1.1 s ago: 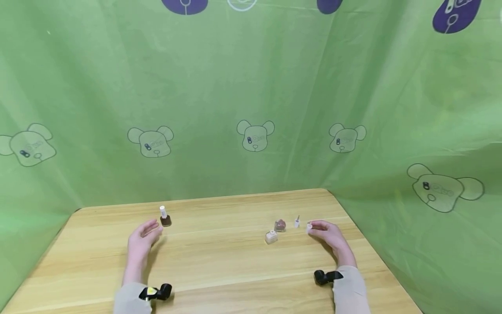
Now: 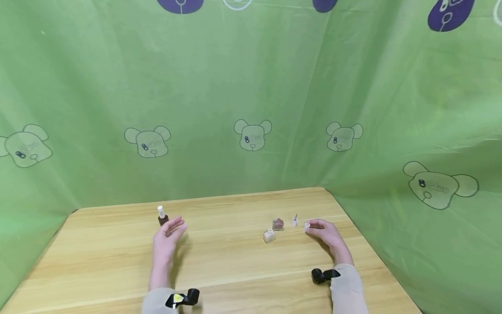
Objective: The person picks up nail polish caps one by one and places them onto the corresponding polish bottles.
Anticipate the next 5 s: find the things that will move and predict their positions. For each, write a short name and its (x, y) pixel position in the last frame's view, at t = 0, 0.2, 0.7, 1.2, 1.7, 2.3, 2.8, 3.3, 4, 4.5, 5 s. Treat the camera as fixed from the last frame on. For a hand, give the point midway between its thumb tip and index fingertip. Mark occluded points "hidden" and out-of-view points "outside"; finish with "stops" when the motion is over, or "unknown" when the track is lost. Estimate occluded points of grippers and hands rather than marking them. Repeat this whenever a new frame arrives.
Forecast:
pale pink nail polish bottle: (269, 236) (269, 236) (269, 236) (269, 236) (269, 236) (269, 236) (270, 235) (270, 235) (268, 237) (262, 238) (252, 237)
white polish cap with pale brush: (307, 226) (307, 226) (308, 225) (310, 225) (312, 222) (311, 221) (307, 219) (302, 218) (294, 219) (289, 221) (279, 223)
left hand: (197, 220) (204, 220) (227, 220) (248, 223) (266, 231) (277, 233) (280, 233) (281, 234) (279, 235) (273, 236) (264, 236)
right hand: (317, 226) (317, 226) (318, 225) (321, 225) (323, 223) (321, 221) (317, 220) (312, 218) (306, 219) (300, 221) (291, 223)

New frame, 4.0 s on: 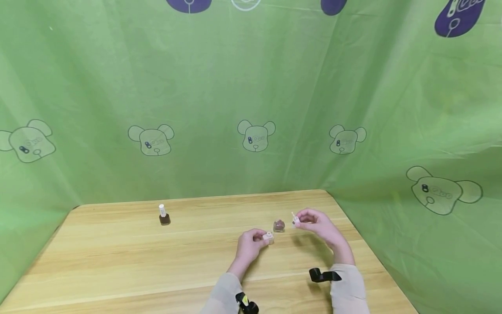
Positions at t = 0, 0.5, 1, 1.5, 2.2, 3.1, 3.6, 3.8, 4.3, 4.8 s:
pale pink nail polish bottle: (268, 238) (262, 239) (253, 238) (243, 237) (234, 234) (236, 235) (238, 237) stops
white polish cap with pale brush: (296, 221) (291, 223) (281, 224) (273, 223) (262, 225) (256, 228) stops
left hand: (280, 237) (274, 238) (265, 237) (255, 234) (246, 232) (249, 232) (252, 234) stops
right hand: (307, 221) (302, 223) (292, 225) (284, 224) (272, 224) (265, 229) stops

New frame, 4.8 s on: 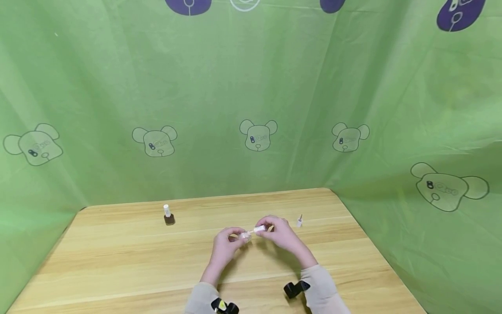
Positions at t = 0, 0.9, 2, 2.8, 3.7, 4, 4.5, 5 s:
right hand: (268, 229) (266, 232) (267, 235) (266, 224) (269, 219) (267, 219) (266, 222) (268, 223)

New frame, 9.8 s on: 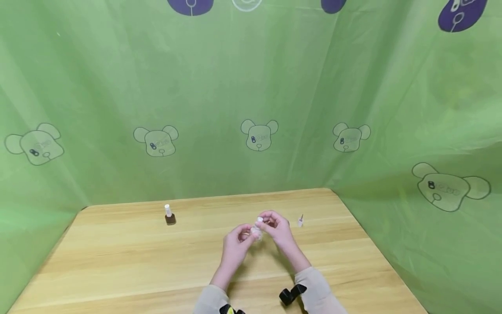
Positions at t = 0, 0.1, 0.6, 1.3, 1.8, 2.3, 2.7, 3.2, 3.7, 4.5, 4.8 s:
pale pink nail polish bottle: (256, 232) (255, 232) (256, 233) (257, 233) (255, 233) (256, 234) (255, 234) (254, 233) (246, 230) (219, 222) (215, 225)
white polish cap with pale brush: (259, 222) (258, 221) (258, 223) (261, 223) (257, 222) (258, 223) (258, 223) (258, 223) (250, 221) (222, 214) (217, 217)
left hand: (268, 229) (267, 229) (267, 229) (268, 230) (266, 228) (267, 229) (267, 230) (266, 230) (259, 226) (233, 220) (228, 222)
right hand: (270, 218) (269, 216) (269, 219) (270, 221) (269, 217) (269, 221) (270, 222) (269, 222) (271, 217) (298, 202) (309, 200)

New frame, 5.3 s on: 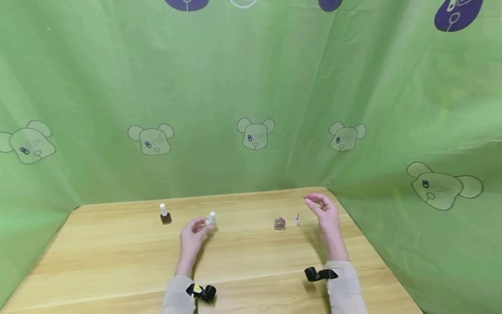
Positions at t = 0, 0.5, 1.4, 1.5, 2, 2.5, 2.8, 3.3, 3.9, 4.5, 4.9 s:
pale pink nail polish bottle: (210, 223) (212, 221) (216, 213) stops
white polish cap with pale brush: (213, 215) (214, 213) (217, 205) stops
left hand: (223, 221) (225, 218) (228, 210) (228, 210) (228, 209) (227, 210) (226, 210) (223, 212) (226, 216) (245, 217) (263, 219)
right hand: (318, 197) (323, 200) (318, 210) (317, 211) (312, 214) (310, 216) stops

